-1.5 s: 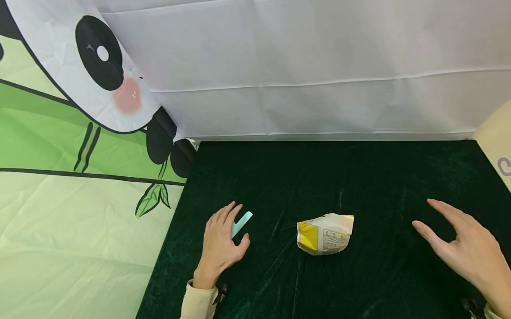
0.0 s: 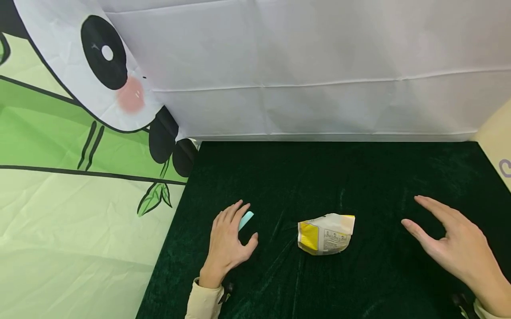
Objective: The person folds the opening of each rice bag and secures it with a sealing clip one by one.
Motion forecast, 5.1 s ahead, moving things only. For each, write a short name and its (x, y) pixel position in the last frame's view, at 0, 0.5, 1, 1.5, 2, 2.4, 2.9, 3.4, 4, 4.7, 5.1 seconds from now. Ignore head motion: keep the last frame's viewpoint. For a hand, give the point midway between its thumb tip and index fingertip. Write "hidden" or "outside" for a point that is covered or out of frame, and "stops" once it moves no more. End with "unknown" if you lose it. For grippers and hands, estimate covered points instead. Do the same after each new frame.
left hand: (247, 218) (252, 221) (260, 216) (265, 216) (266, 216) (267, 217) (270, 218) (270, 220) (266, 228) (266, 233) (267, 236)
right hand: (401, 208) (393, 207) (392, 195) (391, 195) (389, 196) (386, 194) (379, 197) (370, 206) (355, 223) (340, 230) (334, 237)

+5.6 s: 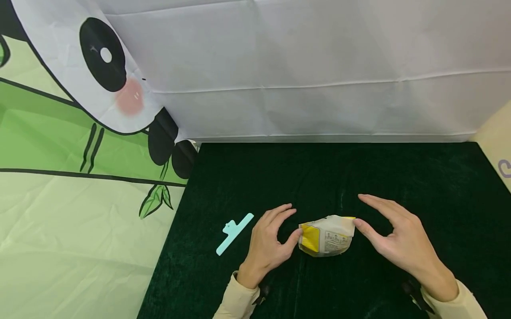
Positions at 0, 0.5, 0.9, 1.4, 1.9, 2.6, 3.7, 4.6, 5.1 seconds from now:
yellow and white rice bag: (327, 237) (327, 237) (327, 237) (327, 237) (327, 237) (327, 237) (330, 234) (335, 226) (335, 229)
left hand: (292, 219) (296, 220) (304, 218) (309, 214) (313, 214) (313, 221) (317, 219) (323, 212) (325, 213)
right hand: (349, 208) (339, 211) (337, 209) (335, 207) (331, 211) (326, 220) (326, 216) (328, 211) (329, 213)

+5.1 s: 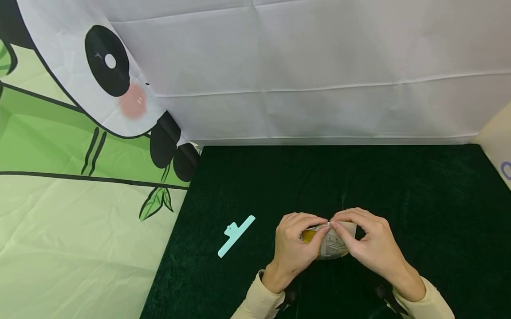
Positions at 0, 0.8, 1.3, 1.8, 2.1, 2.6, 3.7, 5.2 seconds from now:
yellow and white rice bag: (329, 240) (323, 249) (323, 249) (323, 248) (323, 247) (325, 244) (321, 249) (320, 249)
left hand: (320, 224) (314, 231) (315, 232) (314, 232) (313, 232) (315, 229) (310, 233) (307, 234)
right hand: (325, 224) (317, 234) (314, 231) (317, 232) (318, 232) (318, 228) (312, 233) (310, 235)

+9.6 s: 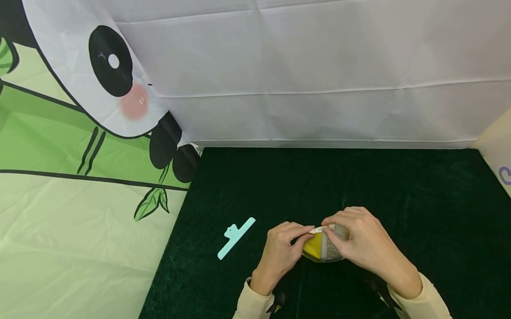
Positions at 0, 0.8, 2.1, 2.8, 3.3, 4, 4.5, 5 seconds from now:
yellow and white rice bag: (327, 245) (321, 252) (316, 257) (306, 265) (310, 261) (315, 259) (320, 250) (315, 252)
left hand: (307, 232) (302, 238) (296, 243) (289, 249) (292, 247) (297, 244) (302, 237) (299, 238)
right hand: (315, 229) (309, 236) (303, 241) (293, 246) (295, 244) (301, 241) (309, 233) (304, 234)

